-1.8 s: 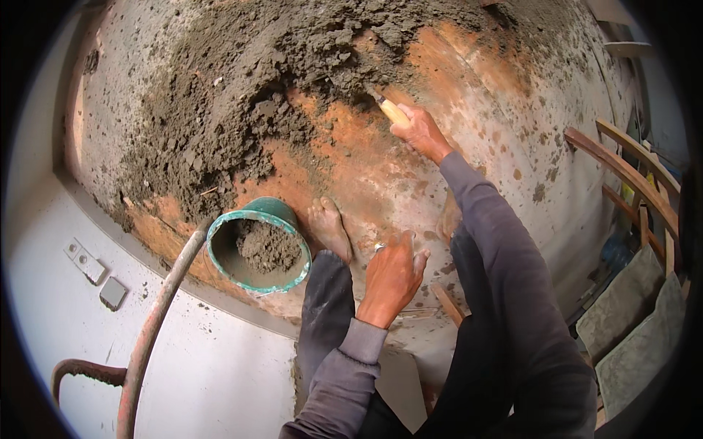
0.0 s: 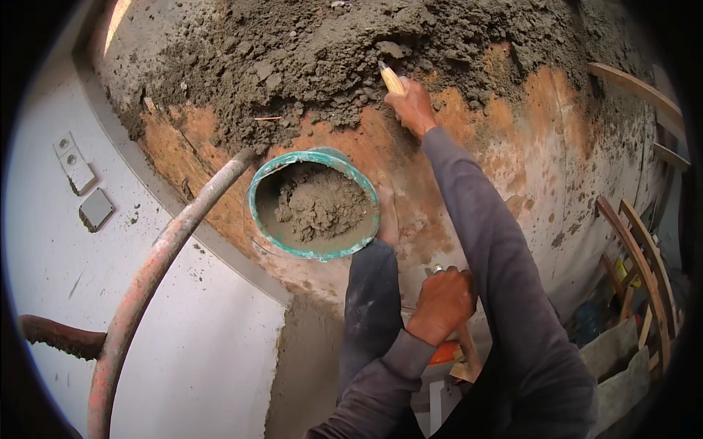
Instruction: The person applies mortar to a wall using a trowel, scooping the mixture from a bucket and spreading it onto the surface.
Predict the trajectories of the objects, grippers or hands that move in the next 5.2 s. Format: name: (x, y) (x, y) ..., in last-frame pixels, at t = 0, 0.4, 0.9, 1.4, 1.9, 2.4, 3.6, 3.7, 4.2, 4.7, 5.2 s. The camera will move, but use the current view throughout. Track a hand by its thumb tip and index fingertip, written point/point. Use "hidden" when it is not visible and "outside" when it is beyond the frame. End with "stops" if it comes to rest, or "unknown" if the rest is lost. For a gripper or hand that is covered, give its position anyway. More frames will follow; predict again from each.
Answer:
trowel with wooden handle: (383, 66) (389, 72) (395, 130) (336, 207) (453, 131) (480, 120) (419, 114) (420, 121) (342, 219) (426, 145) (368, 113)
left hand: (463, 292)/(457, 290) (472, 291)/(467, 289) (496, 288)/(483, 291) (490, 290)/(486, 293) (495, 288)/(479, 287) (494, 290)/(481, 281) (494, 283)/(480, 278) (497, 283)/(482, 281) (501, 282)/(490, 279) (499, 286)/(491, 288) (482, 293)/(481, 292)
right hand: (382, 94)/(390, 91) (396, 110)/(402, 107) (441, 178)/(438, 159) (411, 206)/(389, 192) (477, 198)/(479, 177) (480, 158)/(487, 145) (436, 154)/(438, 142) (450, 166)/(449, 153) (416, 213)/(399, 203) (462, 190)/(462, 172) (385, 142)/(391, 131)

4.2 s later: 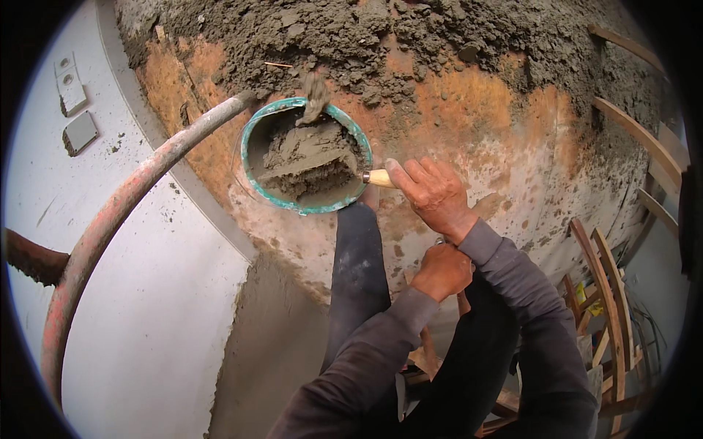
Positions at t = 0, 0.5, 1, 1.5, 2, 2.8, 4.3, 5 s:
trowel with wooden handle: (335, 171) (425, 125) (377, 83) (387, 87) (331, 136) (411, 138) (423, 137) (406, 69)
left hand: (473, 266)/(463, 262) (472, 268)/(463, 269) (455, 272)/(453, 272) (465, 266)/(456, 266) (471, 266)/(459, 268) (471, 266)/(458, 264) (466, 249)/(457, 233) (464, 226)/(449, 231)
right hand: (408, 180)/(395, 166) (450, 174)/(453, 158) (387, 112)/(394, 104) (410, 124)/(410, 109) (406, 153)/(378, 133) (454, 174)/(451, 157) (455, 170)/(449, 170) (435, 135)/(435, 129)

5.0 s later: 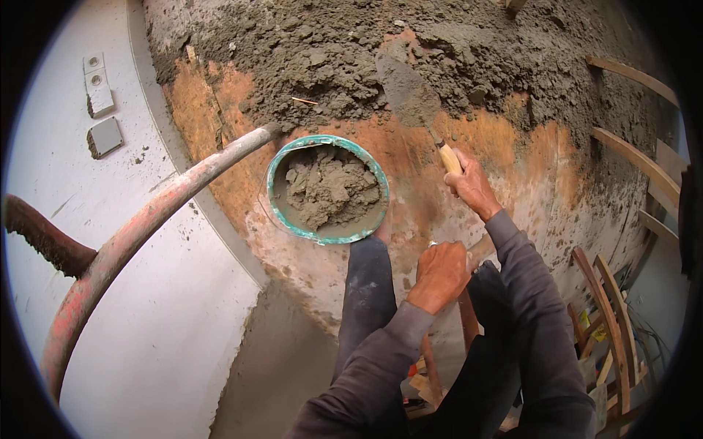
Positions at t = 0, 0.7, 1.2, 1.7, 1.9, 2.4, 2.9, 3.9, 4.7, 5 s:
trowel with wooden handle: (421, 112) (380, 128) (355, 108) (453, 110) (419, 125) (435, 105) (421, 120) (328, 108) (364, 108) (288, 81)
left hand: (471, 257)/(457, 261) (454, 231)/(440, 219) (436, 216)/(420, 187) (450, 219)/(436, 196) (449, 222)/(436, 200) (450, 223)/(439, 202) (442, 207)/(432, 187) (401, 196)/(388, 176) (429, 186)/(414, 168) (416, 196)/(400, 179)
right hand: (446, 174)/(445, 168) (391, 157)/(402, 156) (364, 128)/(366, 133) (450, 130)/(437, 131) (436, 159)/(427, 166) (441, 126)/(433, 132) (450, 157)/(438, 163) (340, 121)/(352, 116) (410, 144)/(407, 144) (341, 78)/(333, 70)

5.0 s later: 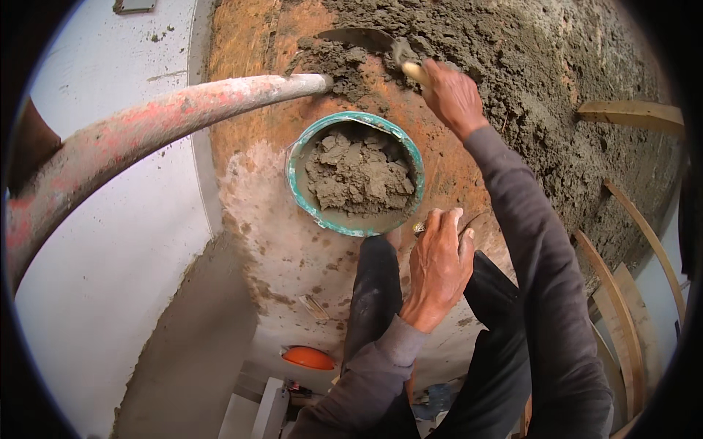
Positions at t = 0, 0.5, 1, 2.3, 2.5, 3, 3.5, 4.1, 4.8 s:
trowel with wooden handle: (379, 49) (340, 48) (372, 31) (438, 134) (456, 166) (440, 206) (348, 151) (480, 166) (440, 155)
green bucket of mortar: (356, 173) (356, 173) (356, 173) (356, 173) (350, 174) (338, 196) (284, 211) stops
left hand: (468, 233)/(462, 212) (437, 217)/(425, 198) (454, 217)/(443, 200) (307, 199)/(276, 189) (299, 179)/(286, 183) (287, 246)/(290, 265) (247, 257)/(253, 272) (319, 293)/(313, 271) (452, 315)/(457, 291)
right hand: (430, 81)/(429, 70) (391, 53)/(373, 43) (425, 51)/(407, 39) (473, 188)/(473, 181) (484, 222)/(482, 217) (458, 256)/(454, 249) (368, 192)/(377, 182) (460, 189)/(457, 194) (439, 207)/(442, 200)

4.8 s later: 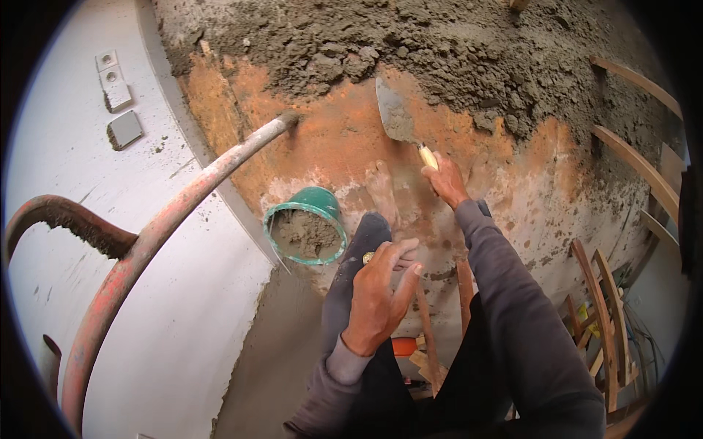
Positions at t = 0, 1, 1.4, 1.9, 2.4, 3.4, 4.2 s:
trowel with wooden handle: (404, 125) (423, 76) (485, 89) (308, 119) (322, 77) (294, 109) (283, 95)
left hand: (416, 265)/(414, 243) (372, 180)/(367, 170) (389, 181)/(383, 169) (371, 167)/(364, 155) (368, 167)/(363, 154) (368, 164)/(364, 152) (343, 151)/(336, 136)
right hand: (424, 170)/(429, 162) (410, 98)/(412, 99) (468, 99)/(463, 101) (342, 141)/(348, 134) (328, 101)/(340, 97) (329, 129)/(334, 134) (310, 119)/(320, 111)

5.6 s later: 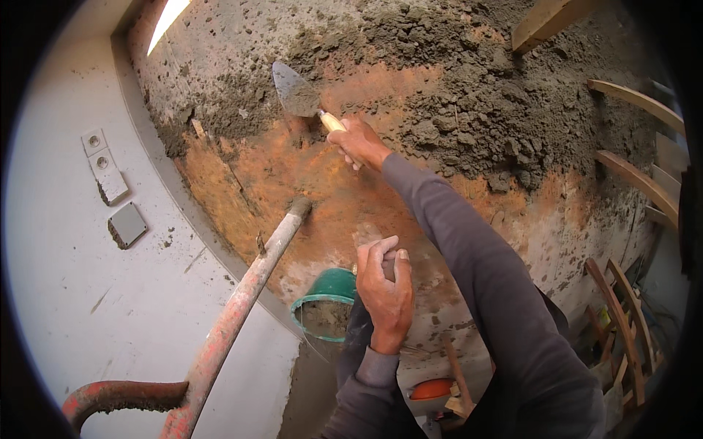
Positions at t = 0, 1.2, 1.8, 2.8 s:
trowel with wooden handle: (306, 101) (374, 40) (480, 87) (482, 105)
left hand: (399, 254)/(395, 242) (412, 251)/(405, 240) (425, 247)/(417, 236) (426, 259)/(419, 249)
right hand: (328, 137)/(335, 137) (383, 78)/(384, 86) (468, 99)/(462, 104) (467, 138)/(458, 142)

